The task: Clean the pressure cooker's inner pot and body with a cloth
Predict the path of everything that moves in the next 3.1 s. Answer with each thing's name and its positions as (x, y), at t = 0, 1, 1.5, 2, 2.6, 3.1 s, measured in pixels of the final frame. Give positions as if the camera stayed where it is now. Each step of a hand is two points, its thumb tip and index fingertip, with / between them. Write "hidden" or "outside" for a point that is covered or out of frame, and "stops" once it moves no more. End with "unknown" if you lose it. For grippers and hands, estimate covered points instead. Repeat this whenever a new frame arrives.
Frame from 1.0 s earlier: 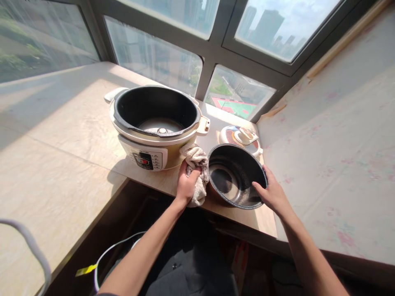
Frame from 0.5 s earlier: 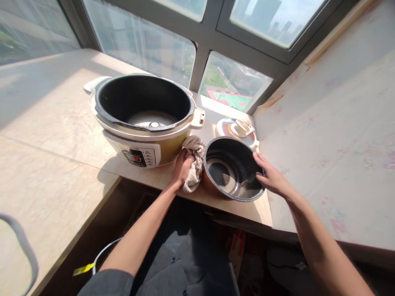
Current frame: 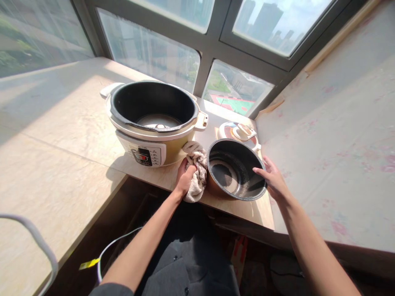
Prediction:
beige patterned cloth: (196, 170) (207, 167) (208, 165) (209, 163) (234, 164) (267, 211)
black and copper inner pot: (236, 170) (247, 172) (243, 194) (250, 203) (262, 180) (234, 159)
left hand: (196, 165)/(197, 159) (207, 174)/(209, 165) unknown
right hand: (253, 167)/(258, 153) (267, 193)/(267, 178) (271, 207)/(259, 188) (276, 213)/(275, 209) (278, 206)/(279, 197) (259, 210)/(254, 203)

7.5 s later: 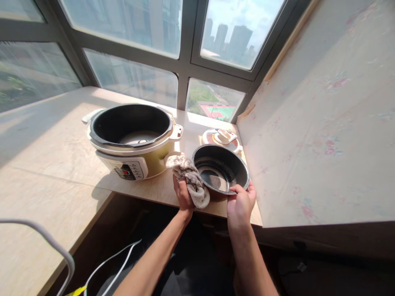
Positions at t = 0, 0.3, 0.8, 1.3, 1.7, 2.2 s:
left hand: (183, 174)/(183, 171) (180, 175)/(181, 169) (175, 171)/(178, 169) (176, 175)/(178, 179) (178, 178)/(181, 180) (181, 176)/(182, 172)
right hand: (234, 187)/(245, 179) (232, 188)/(243, 179) (230, 187)/(240, 182) (215, 150)/(213, 140) (211, 151)/(217, 152) (220, 151)/(227, 153)

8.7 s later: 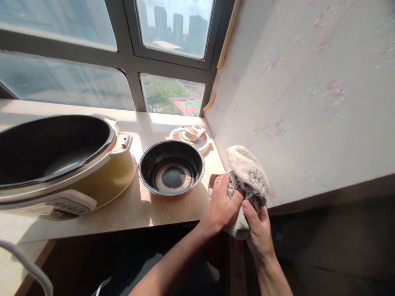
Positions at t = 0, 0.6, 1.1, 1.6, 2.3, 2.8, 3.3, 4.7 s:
beige patterned cloth: (245, 187) (219, 183) (214, 185) (209, 194) stops
black and copper inner pot: (172, 169) (172, 169) (172, 169) (172, 169) (172, 169) (175, 171) (190, 156) outside
left hand: (239, 188)/(240, 183) (214, 171)/(220, 168) (212, 206)/(213, 220) (161, 254)/(174, 231) (123, 203)/(128, 183) (150, 172)/(140, 162) (158, 158)/(146, 139) outside
right hand: (245, 201)/(244, 188) (218, 178)/(217, 169) (215, 172)/(214, 166) (215, 166)/(218, 159) (206, 159)/(208, 155) (197, 156)/(198, 151) (233, 145)/(229, 134) (17, 86)/(69, 70)

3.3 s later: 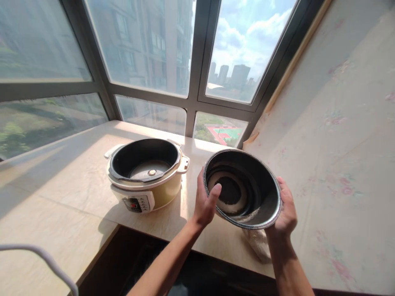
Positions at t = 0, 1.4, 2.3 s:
black and copper inner pot: (241, 189) (136, 144) (146, 156)
left hand: (217, 184)/(207, 166) (97, 144)/(92, 127) (120, 158)/(117, 149)
right hand: (289, 190)/(283, 178) (165, 131)/(179, 120) unknown

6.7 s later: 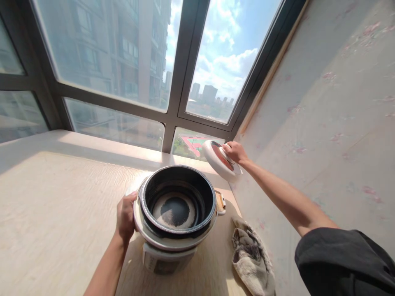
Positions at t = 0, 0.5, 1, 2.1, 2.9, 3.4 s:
round pressure cooker lid: (222, 160) (207, 166) (189, 189) (183, 196) stops
cream and gold pressure cooker body: (175, 226) (174, 227) (170, 240) (168, 243) (172, 238) (172, 241)
right hand: (223, 145)/(224, 149) (205, 143)/(212, 151) (184, 161)/(193, 161) (177, 169)/(187, 166) (181, 172)/(187, 172) (177, 173)/(183, 172)

